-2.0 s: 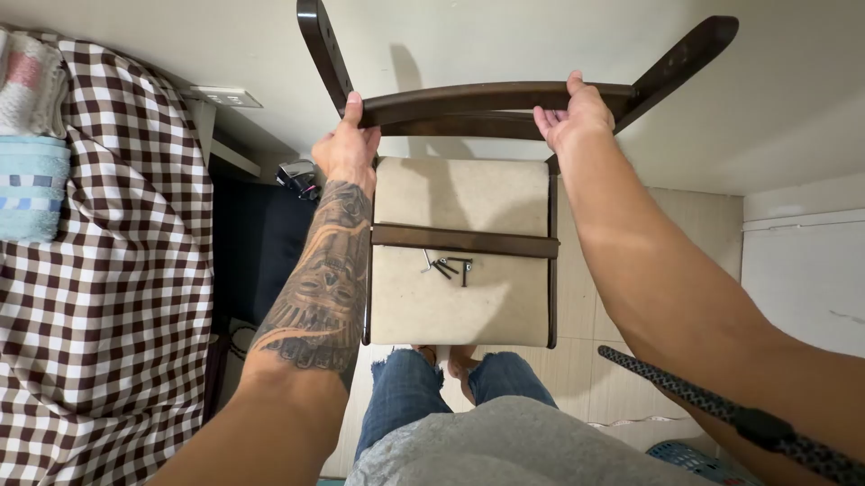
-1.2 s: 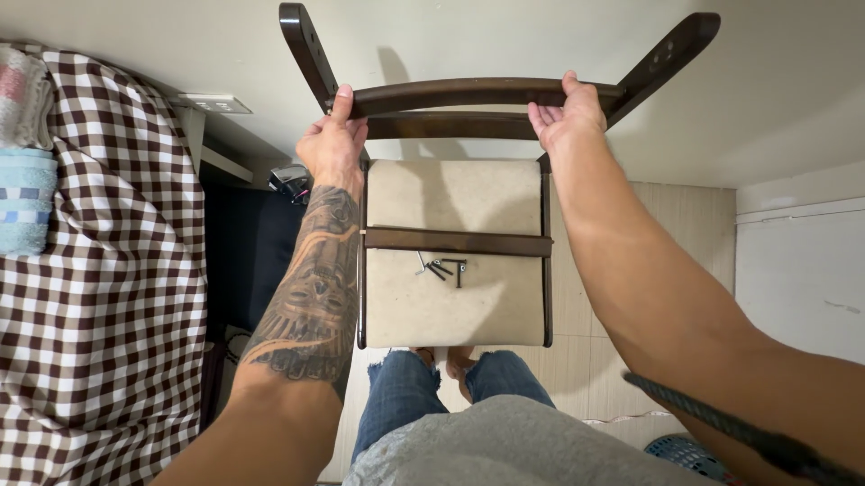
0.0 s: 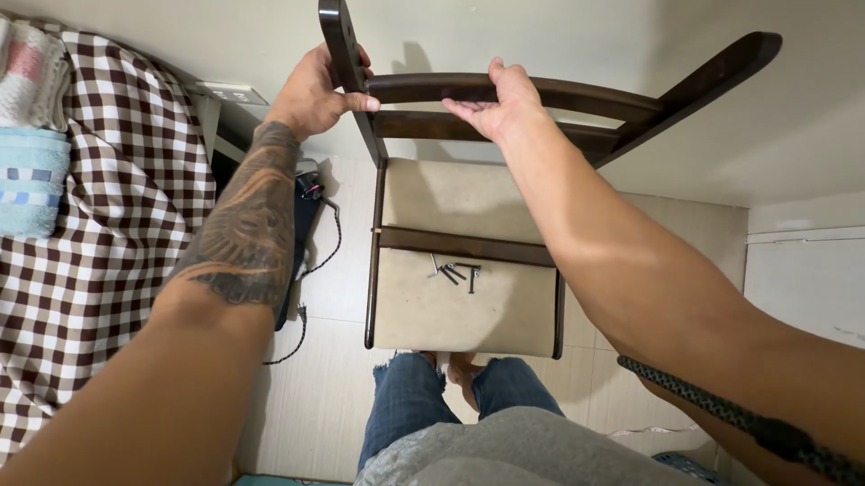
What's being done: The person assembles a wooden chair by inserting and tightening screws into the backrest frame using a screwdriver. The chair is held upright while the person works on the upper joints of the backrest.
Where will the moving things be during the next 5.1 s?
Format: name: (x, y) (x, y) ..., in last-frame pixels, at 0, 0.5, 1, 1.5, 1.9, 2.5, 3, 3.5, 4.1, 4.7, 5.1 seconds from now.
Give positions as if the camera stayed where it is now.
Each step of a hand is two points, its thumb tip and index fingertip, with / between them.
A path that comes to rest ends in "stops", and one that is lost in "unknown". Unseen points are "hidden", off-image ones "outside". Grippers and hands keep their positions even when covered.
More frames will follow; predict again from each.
wide curved wooden slat: (468, 246) (468, 246) (468, 246) (468, 246) (475, 252) (482, 174) (526, 77) (528, 65) (552, 68) (536, 61) (542, 62)
left hand: (380, 110)/(367, 68) (384, 105)/(360, 59) (394, 69)/(362, 51) (390, 120)/(338, 90) (383, 231)/(377, 231) (343, 208)/(342, 207) (350, 76)/(363, 77) (361, 55)/(350, 85) (388, 60)/(350, 48) (340, 54)/(343, 60) (352, 51)/(339, 43)
right hand: (496, 62)/(484, 74) (498, 61)/(492, 69) (497, 58)/(488, 63) (510, 76)/(507, 101) (555, 246)/(563, 260) (604, 139)/(608, 143) (663, 65)/(648, 71) (676, 60)/(662, 65) (541, 22)/(525, 48) (540, 25)/(527, 45) (546, 22)/(533, 42)

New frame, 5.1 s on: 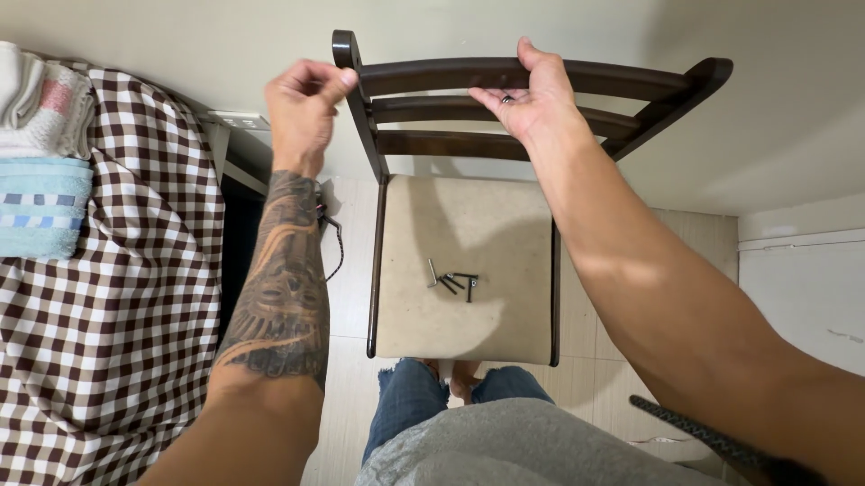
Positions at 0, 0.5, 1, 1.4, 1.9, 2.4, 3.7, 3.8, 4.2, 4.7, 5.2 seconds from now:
wide curved wooden slat: (522, 74) (520, 66) (523, 71) (516, 70) (515, 68) (505, 51) stops
left hand: (347, 71)/(335, 64) (372, 65)/(355, 30) (378, 62)/(355, 33) (380, 73)/(337, 25) (382, 102)/(330, 68) (381, 83)/(330, 49) (424, 270)/(423, 258) (439, 289)/(429, 267) (457, 282)/(444, 266) (453, 279)/(444, 270) (436, 267)/(431, 264)
right hand: (523, 38)/(514, 56) (528, 31)/(519, 52) (528, 37)/(526, 57) (535, 30)/(527, 66) (533, 38)/(517, 62) (645, 71)/(703, 83) (507, 264)/(507, 256) (478, 278)/(485, 265) (465, 283)/(475, 269) (469, 282)/(479, 264) (468, 287)/(468, 278)

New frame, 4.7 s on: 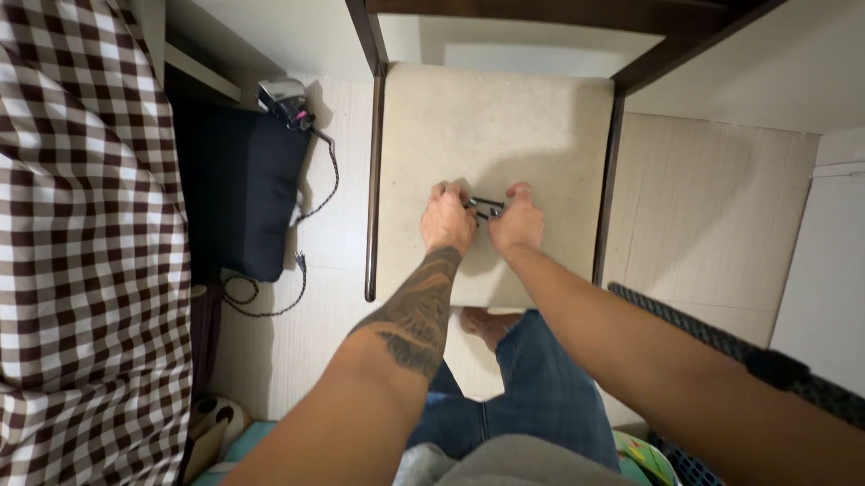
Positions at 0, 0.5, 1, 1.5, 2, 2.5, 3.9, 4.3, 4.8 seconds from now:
bunch of black bolts and nuts: (482, 209) (476, 218) (474, 207) (450, 185) (447, 189) hidden hidden hidden hidden
silver hex key: hidden hidden (446, 184) (437, 171) (429, 154) hidden hidden hidden hidden
left hand: (476, 213)/(466, 200) (455, 196)/(448, 192) (472, 206)/(444, 206) (475, 190)/(467, 196) (452, 171)/(465, 177) (445, 133)/(464, 136) (769, 25)/(813, 47) outside outside
right hand: (497, 218)/(510, 195) (494, 223)/(495, 212) (484, 218)/(489, 206) (476, 213)/(479, 214) (467, 187)/(460, 179) (466, 157)/(454, 132) outside outside outside

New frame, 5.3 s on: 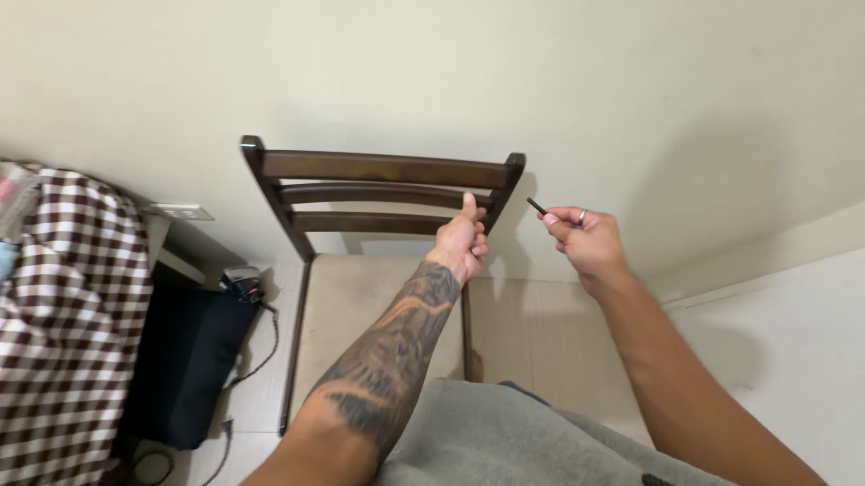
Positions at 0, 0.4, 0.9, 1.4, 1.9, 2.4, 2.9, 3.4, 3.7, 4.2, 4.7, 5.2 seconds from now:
bunch of black bolts and nuts: hidden hidden hidden hidden hidden (443, 257) (463, 251) (467, 281) (473, 279) (475, 273) (491, 272) (489, 261)
single black bolt: (538, 207) (534, 209) (530, 210) (527, 211) (515, 228) (526, 243) (531, 244) (536, 244) (551, 239) (550, 220) (550, 202) (537, 214)
left hand: (465, 194)/(479, 214) (461, 167)/(467, 204) (469, 172)/(466, 198) (472, 177)/(482, 215) (473, 178)/(480, 211) (435, 229)/(453, 224) (463, 220)/(490, 216) (483, 234)/(490, 243) (489, 238)/(493, 247) (477, 224)/(481, 236) (481, 221)/(488, 231) (478, 214)/(483, 223)
right hand: (541, 216)/(538, 215) (544, 217)/(542, 217) (540, 217)/(537, 216) (535, 219)/(532, 219) (520, 237)/(517, 236) (505, 246)/(511, 239) (478, 242)/(480, 235) (499, 234)/(496, 235) (513, 240)/(511, 233) (513, 227)/(512, 218) (552, 202)/(542, 208) (543, 214)/(530, 220)

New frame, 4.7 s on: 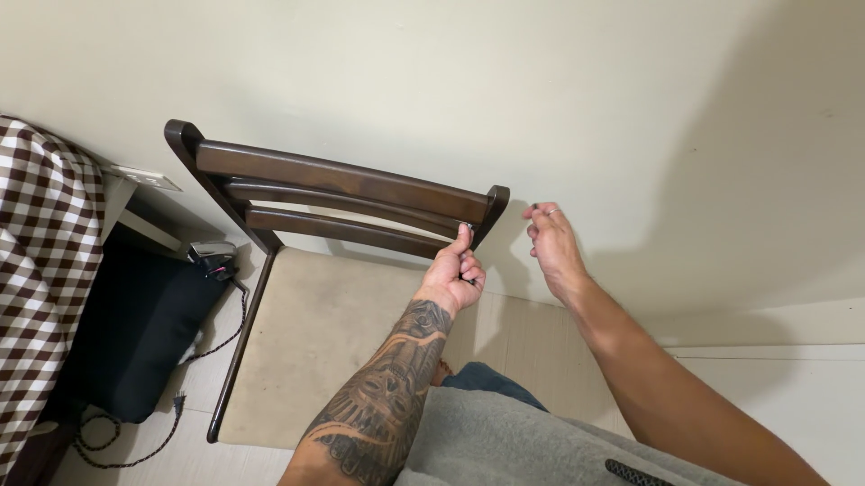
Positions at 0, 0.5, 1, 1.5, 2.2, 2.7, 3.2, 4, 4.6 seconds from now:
bunch of black bolts and nuts: (466, 277) (467, 265) (451, 263) (455, 278) (465, 273) stops
single black bolt: (532, 211) (517, 222) (510, 220) (511, 227) (504, 221) (503, 215) (506, 214) (502, 218) (498, 221)
right hand: (534, 211)/(524, 216) (523, 222)/(511, 227) (518, 222)/(506, 227) (519, 229)/(507, 232) (512, 225)/(503, 222) (511, 214)/(504, 209) (512, 214)/(505, 208) (512, 219)/(512, 213) (504, 219)/(500, 206)

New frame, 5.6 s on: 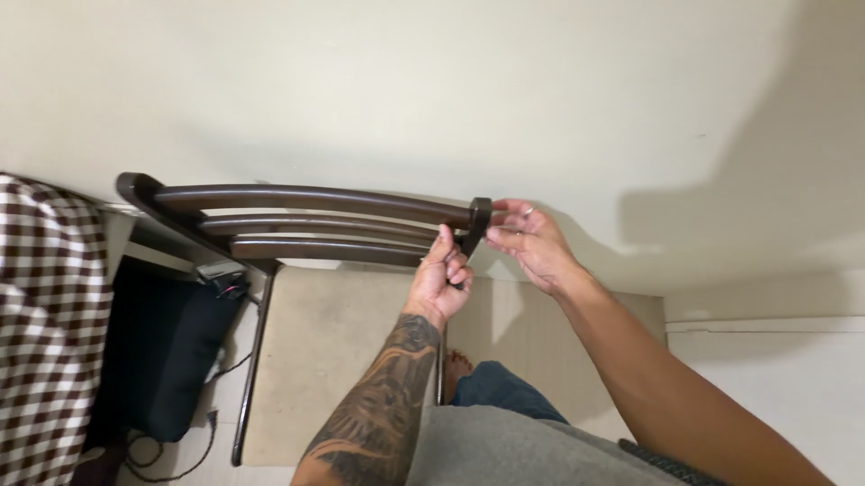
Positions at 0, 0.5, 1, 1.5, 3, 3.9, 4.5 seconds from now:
silver hex key: hidden hidden hidden hidden hidden (511, 226) (503, 191)
left hand: (438, 226)/(441, 238) (437, 224)/(441, 238) (436, 221)/(439, 237) (437, 222)/(440, 239) (434, 222)/(437, 241) (432, 230)/(454, 241) (432, 189)/(450, 226)
right hand: (494, 221)/(492, 216) (487, 216)/(491, 193) (490, 222)/(493, 202) (490, 224)/(500, 196) (490, 218)/(489, 204) (508, 232)/(509, 231) (495, 201)/(499, 203)

